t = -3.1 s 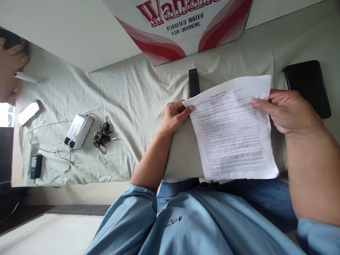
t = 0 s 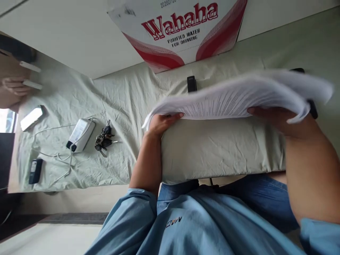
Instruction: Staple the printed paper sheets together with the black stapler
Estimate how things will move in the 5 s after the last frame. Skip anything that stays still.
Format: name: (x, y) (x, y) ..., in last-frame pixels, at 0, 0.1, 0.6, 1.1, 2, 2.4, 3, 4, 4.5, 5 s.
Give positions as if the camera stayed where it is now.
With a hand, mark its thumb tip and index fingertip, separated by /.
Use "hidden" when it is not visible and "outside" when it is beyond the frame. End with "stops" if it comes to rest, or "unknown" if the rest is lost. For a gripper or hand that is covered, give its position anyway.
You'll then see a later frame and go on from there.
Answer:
stack of printed paper sheets: (231, 98) (234, 81) (230, 92) (220, 118) (231, 147) (231, 139) (229, 137) (231, 141) stops
left hand: (183, 114)/(178, 110) (183, 116)/(179, 109) (184, 113)/(180, 111) (187, 111)/(178, 123) (188, 109)/(187, 105) (189, 106)/(191, 102) (189, 106)/(191, 102) (187, 104)/(198, 95) (195, 99)/(191, 113) (194, 110)/(194, 113)
right hand: (243, 113)/(249, 100) (243, 111)/(250, 92) (240, 116)/(248, 93) (256, 106)/(260, 90) unknown

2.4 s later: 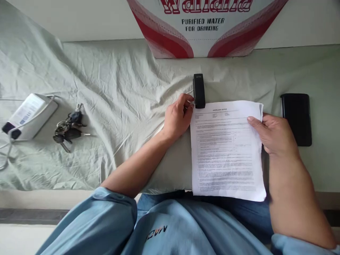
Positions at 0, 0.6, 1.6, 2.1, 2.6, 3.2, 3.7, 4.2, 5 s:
stack of printed paper sheets: (227, 150) (226, 148) (227, 153) (232, 152) (229, 151) (229, 151) (229, 150) (227, 150) (221, 138)
left hand: (189, 107)/(192, 103) (189, 107)/(192, 103) (188, 105)/(202, 97) (200, 102)/(191, 116) (194, 112)/(193, 116) (194, 112)/(193, 115) (195, 112)/(194, 115) (200, 111)/(187, 113) (194, 101)/(179, 108)
right hand: (243, 116)/(247, 122) (246, 111)/(257, 116) (247, 116)/(255, 118) (253, 117)/(259, 118) (282, 110)/(318, 97) (273, 120)/(307, 105) (274, 123)/(301, 109) (244, 119)/(269, 96) (245, 115)/(252, 116)

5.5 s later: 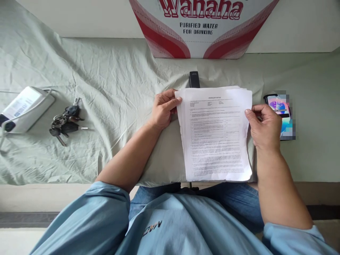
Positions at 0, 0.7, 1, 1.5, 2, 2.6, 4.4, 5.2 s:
stack of printed paper sheets: (215, 134) (217, 135) (216, 135) (219, 134) (220, 133) (219, 133) (214, 125) (238, 91)
left hand: (185, 94)/(179, 101) (188, 97)/(186, 97) (187, 92)/(183, 100) (185, 98)/(182, 103) (184, 102)/(185, 103) (188, 91)/(184, 105) (181, 85)/(178, 100) (187, 107)/(181, 96)
right hand: (241, 108)/(246, 112) (237, 108)/(244, 109) (239, 107)/(244, 112) (246, 105)/(250, 108) (247, 106)/(250, 109) (245, 106)/(249, 107) (236, 126)/(237, 115) (300, 126)/(304, 118)

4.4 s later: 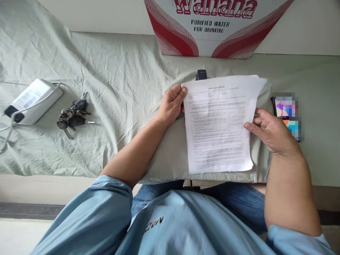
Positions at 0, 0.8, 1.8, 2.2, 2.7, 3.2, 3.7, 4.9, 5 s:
stack of printed paper sheets: (219, 124) (247, 90) (226, 125) (222, 148) (228, 144) (227, 142) (232, 145) (227, 133) (228, 132)
left hand: (189, 83)/(184, 98) (194, 105)/(188, 94) (201, 109)/(193, 105) (205, 120)/(205, 117) (199, 106)/(197, 99) (194, 97)/(210, 85) (194, 100)/(213, 90) (203, 93)/(188, 101) (201, 94)/(189, 103)
right hand: (242, 126)/(243, 115) (311, 127)/(313, 120) (282, 116)/(279, 103) (236, 114)/(237, 114) (241, 113)/(245, 114) (242, 112)/(245, 114) (244, 110)/(247, 111) (251, 109)/(259, 108) (255, 108)/(262, 109)

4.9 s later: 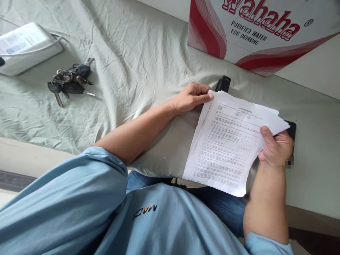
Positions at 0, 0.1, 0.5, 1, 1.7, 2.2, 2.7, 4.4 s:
stack of printed paper sheets: (230, 142) (232, 142) (231, 142) (230, 141) (227, 141) (224, 142) (224, 143) (253, 126)
left hand: (219, 98)/(201, 101) (217, 98)/(202, 103) (218, 96)/(198, 101) (224, 95)/(198, 101) (220, 96)/(201, 104) (220, 96)/(202, 104) (222, 97)/(203, 105) (206, 109)/(201, 103)

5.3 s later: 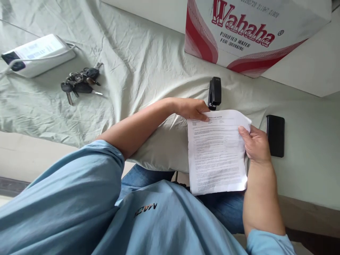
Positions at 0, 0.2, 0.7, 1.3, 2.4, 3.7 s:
stack of printed paper sheets: (218, 152) (219, 149) (223, 147) (225, 148) (221, 137) (224, 135)
left hand: (206, 122)/(202, 123) (199, 114)/(202, 111) (206, 97)/(214, 91) (209, 105)/(220, 101) (215, 104)/(203, 104) (218, 94)/(197, 105)
right hand: (237, 127)/(235, 126) (235, 125)/(236, 130) (239, 122)/(242, 127) (241, 123)/(243, 126) (244, 122)/(252, 122) (255, 119)/(258, 120)

